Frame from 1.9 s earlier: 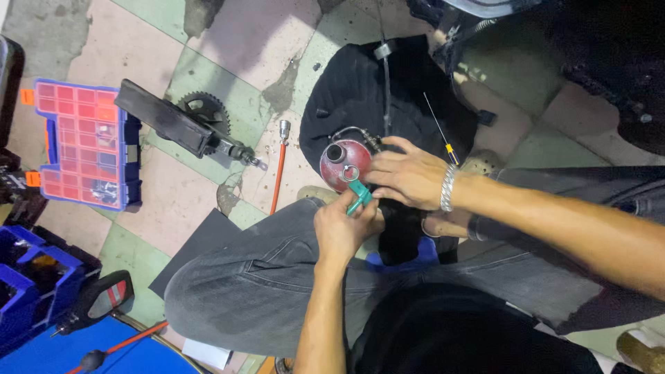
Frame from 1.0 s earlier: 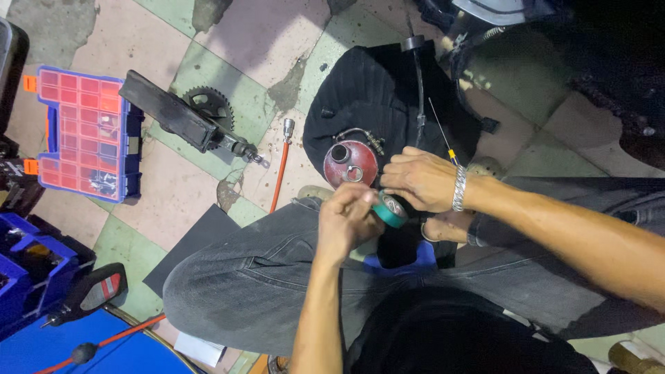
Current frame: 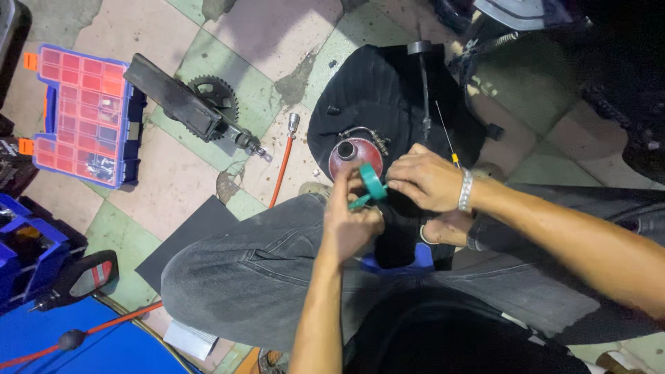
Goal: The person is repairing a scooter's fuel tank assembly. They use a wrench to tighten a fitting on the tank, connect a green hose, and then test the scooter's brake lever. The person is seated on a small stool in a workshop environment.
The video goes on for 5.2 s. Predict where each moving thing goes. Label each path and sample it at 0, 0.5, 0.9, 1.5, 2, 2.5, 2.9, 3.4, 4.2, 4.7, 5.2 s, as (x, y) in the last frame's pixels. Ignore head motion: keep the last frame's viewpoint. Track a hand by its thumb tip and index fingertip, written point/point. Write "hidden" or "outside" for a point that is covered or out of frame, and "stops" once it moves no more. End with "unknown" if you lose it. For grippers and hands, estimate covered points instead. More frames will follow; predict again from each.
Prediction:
green tape roll: (372, 182) (401, 201) (411, 222) (426, 252) (451, 140) (438, 151) (438, 151) (438, 151) (438, 151) (438, 151) hidden
black cable with green-taped metal end: (427, 116) (414, 121) (410, 127) (401, 110) (399, 109) (412, 112) (429, 100) (446, 92) (409, 70) stops
black rubber stopper: hidden hidden hidden hidden hidden hidden hidden (290, 63) (330, 101) (353, 100) (359, 98)
left hand: (378, 207)/(362, 165) (393, 195)/(384, 193) (404, 200)/(394, 195) (395, 195)/(390, 198) (387, 187)/(380, 177) (399, 165)/(401, 173) (421, 185)/(410, 176) (289, 93)/(288, 76) (337, 106)/(329, 87) (363, 110)/(356, 83) (366, 109)/(361, 86)
right hand: (391, 187)/(388, 184) (405, 183)/(407, 172) (407, 197)/(408, 199) (435, 258)/(435, 241) (439, 153)/(446, 135) (395, 205)/(388, 220) (443, 197)/(450, 161) (430, 108)/(429, 103) (401, 89)/(392, 87) (395, 98)/(388, 106) (398, 107)/(391, 118)

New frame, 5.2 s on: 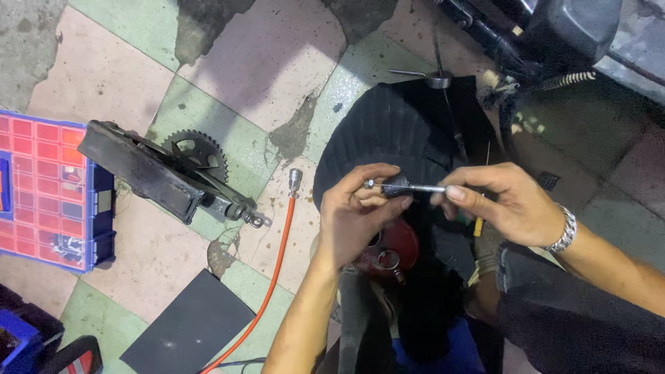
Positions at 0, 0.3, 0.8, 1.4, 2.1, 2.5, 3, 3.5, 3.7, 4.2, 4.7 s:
black cable with green-taped metal end: (459, 145) (451, 137) (444, 137) (446, 135) (447, 136) (443, 133) (438, 132) (432, 136) stops
black rubber stopper: (396, 187) (407, 195) (409, 199) (411, 195) (406, 196) (408, 183) (415, 187) (411, 197) (410, 201) (409, 204) (410, 208)
left hand: (407, 203)/(398, 170) (414, 214)/(410, 182) (415, 221)/(414, 188) (397, 193)/(408, 180) (398, 191)/(407, 180) (391, 177)/(395, 162) (398, 192)/(394, 180) (392, 197)/(391, 193) (391, 201)/(390, 195) (391, 206)/(389, 202) (395, 212)/(388, 206)
right hand: (449, 195)/(437, 203) (440, 201)/(430, 195) (443, 208)/(432, 202) (439, 204)/(432, 196) (425, 207)/(418, 190) (423, 200)/(412, 167) (422, 209)/(417, 174) (432, 205)/(411, 183) (429, 207)/(411, 187) (423, 209)/(412, 194) (417, 227)/(401, 197)

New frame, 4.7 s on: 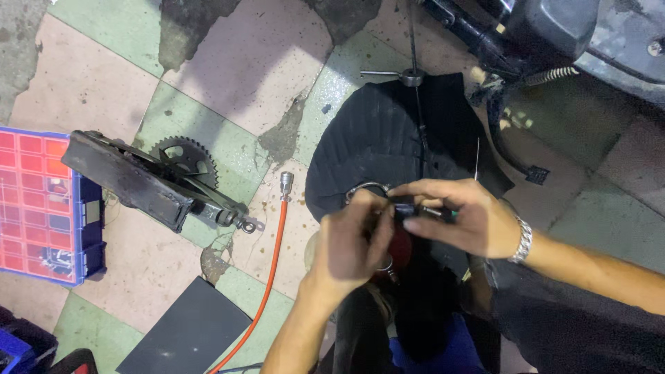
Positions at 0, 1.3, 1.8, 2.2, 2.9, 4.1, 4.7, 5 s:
black cable with green-taped metal end: (423, 137) (424, 139) (429, 137) (427, 145) (442, 153) (443, 150) (440, 146) (431, 149)
black rubber stopper: (404, 208) (400, 208) (385, 212) (380, 215) (388, 221) (407, 222) (417, 210) (417, 199)
left hand: (389, 213)/(382, 207) (375, 217)/(381, 200) (379, 223)/(385, 198) (380, 229)/(383, 201) (391, 230)/(380, 209) (410, 223)/(414, 216) (428, 228)/(412, 199) (426, 212)/(407, 184)
right hand: (411, 227)/(395, 197) (420, 236)/(401, 174) (417, 217)/(416, 192) (411, 216)/(413, 199) (425, 205)/(425, 214) (424, 219)/(428, 222) (434, 209)/(429, 209) (445, 183)/(428, 202)

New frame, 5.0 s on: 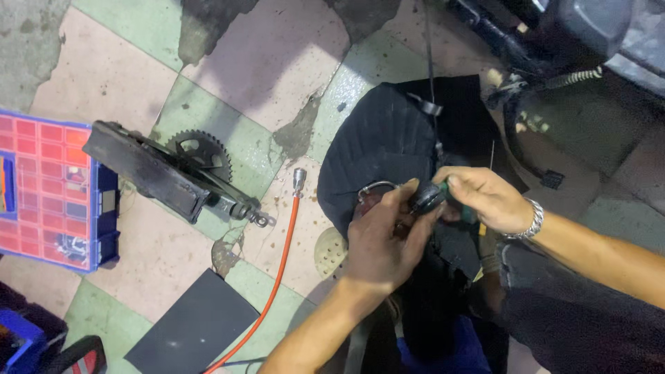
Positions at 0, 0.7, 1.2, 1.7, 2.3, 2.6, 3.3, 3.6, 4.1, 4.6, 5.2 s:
black cable with green-taped metal end: (439, 149) (434, 152) (446, 151) (478, 149) (464, 145) (471, 146) (454, 154) (482, 151) stops
black rubber stopper: (426, 197) (445, 189) (414, 191) (382, 210) (376, 218) (367, 219) (377, 216) (377, 216) (377, 216) (377, 216) hidden
metal screw cap with rod handle: (430, 108) (430, 108) (430, 108) (430, 108) (430, 108) (430, 108) (473, 70) (564, 115) (610, 166) (553, 184) (391, 310)
left hand: (435, 211)/(417, 182) (447, 210)/(434, 168) (415, 214)/(409, 175) (368, 229)/(368, 217) (359, 227)/(362, 210) (371, 239)/(368, 210) (336, 207)/(325, 185) (288, 267)/(271, 236) outside (341, 271)/(321, 248) (384, 244)/(362, 224)
right hand: (453, 182)/(435, 201) (458, 179)/(443, 198) (441, 181)/(435, 186) (404, 209)/(406, 197) (387, 223)/(393, 213) (398, 227)/(388, 211) (456, 78)/(456, 62) (534, 105)/(522, 95) (540, 131)/(541, 143) (552, 145)/(535, 148) (380, 253)/(381, 246)

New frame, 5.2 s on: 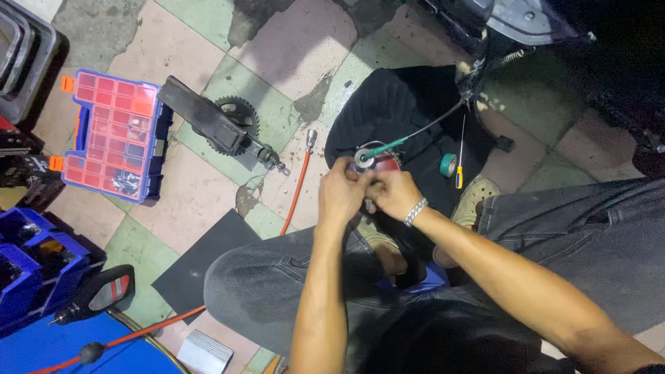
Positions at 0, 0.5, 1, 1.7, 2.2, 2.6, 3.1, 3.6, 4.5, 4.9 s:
metal screw cap with rod handle: (365, 159) (370, 158) (373, 159) (378, 148) (371, 157) stops
left hand: (367, 173)/(353, 162) (367, 171)/(356, 164) (360, 163)/(368, 145) (401, 148)/(382, 133) (354, 164)/(347, 147) (375, 171)/(347, 141) (392, 160)/(379, 149) (359, 165)/(354, 150) (365, 180)/(353, 165) (362, 142)/(361, 141)
right hand: (365, 190)/(366, 189) (373, 199)/(396, 152) (369, 190)/(393, 150) (375, 190)/(390, 153) (369, 189)/(393, 148) (371, 189)/(393, 150) (373, 190)/(390, 154) (368, 190)/(391, 148) stops

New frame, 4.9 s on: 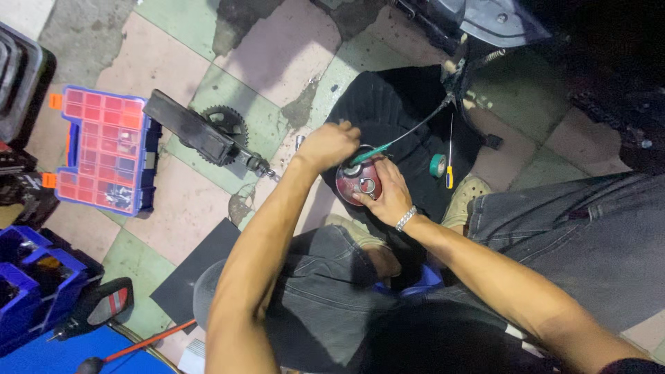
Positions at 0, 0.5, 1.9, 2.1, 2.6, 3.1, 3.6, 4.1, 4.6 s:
metal screw cap with rod handle: (351, 165) (350, 158) (346, 168) (345, 172) (345, 168) (345, 164) (338, 162) (329, 155) (339, 165)
left hand: (347, 150)/(345, 149) (428, 158)/(387, 124) (300, 103)/(322, 109) (409, 99)/(417, 129) (366, 124)/(366, 131) (415, 141)/(405, 135) (391, 179)/(384, 170) (315, 171)/(311, 167) (280, 119)/(303, 120)
right hand: (355, 195)/(374, 155) (354, 199)/(374, 163) (346, 188)/(365, 150) (347, 192)/(363, 151) (352, 195)/(375, 158) (351, 197)/(370, 163) (354, 186)/(363, 153) (349, 178)/(361, 152) (341, 186)/(361, 144)

